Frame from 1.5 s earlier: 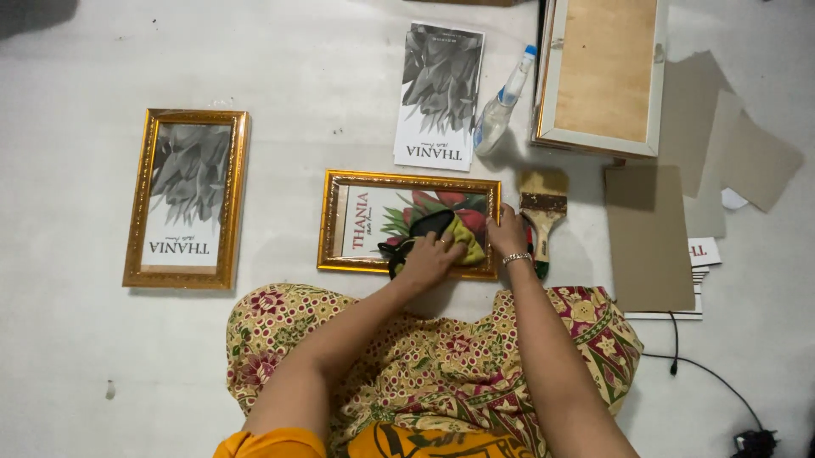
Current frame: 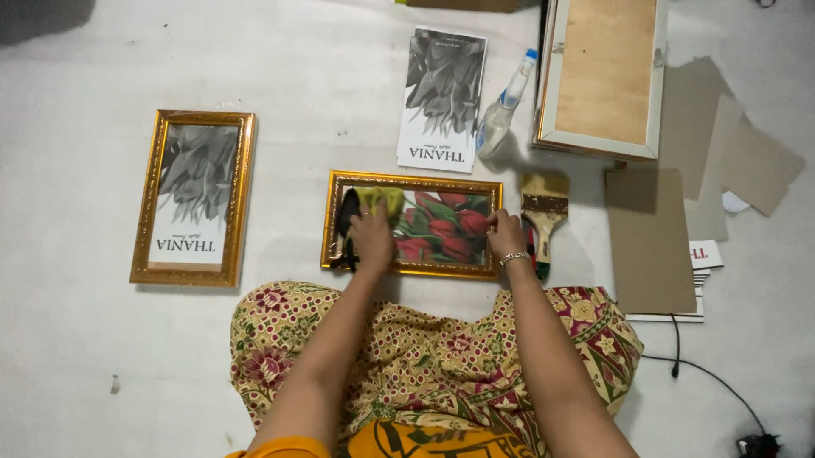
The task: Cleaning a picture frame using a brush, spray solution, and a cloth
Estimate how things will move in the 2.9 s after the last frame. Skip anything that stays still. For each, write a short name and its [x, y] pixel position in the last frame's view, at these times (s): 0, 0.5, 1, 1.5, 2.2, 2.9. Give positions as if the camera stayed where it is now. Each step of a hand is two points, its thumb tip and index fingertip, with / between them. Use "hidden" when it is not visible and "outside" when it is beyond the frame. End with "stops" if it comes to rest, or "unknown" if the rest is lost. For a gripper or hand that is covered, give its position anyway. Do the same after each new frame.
yellow and black cloth: [368, 214] [456, 237] [335, 208] [415, 214] [465, 215] [577, 215]
left hand: [382, 218]/[384, 199] [466, 248]/[478, 237] [341, 211]/[348, 195] [441, 218]/[429, 204] [377, 211]/[366, 202] [351, 219]/[333, 205]
right hand: [490, 232]/[491, 222] [505, 217]/[504, 211] [492, 223]/[491, 218] [481, 225]/[483, 219] [469, 244]/[464, 219] [547, 209]/[571, 184]

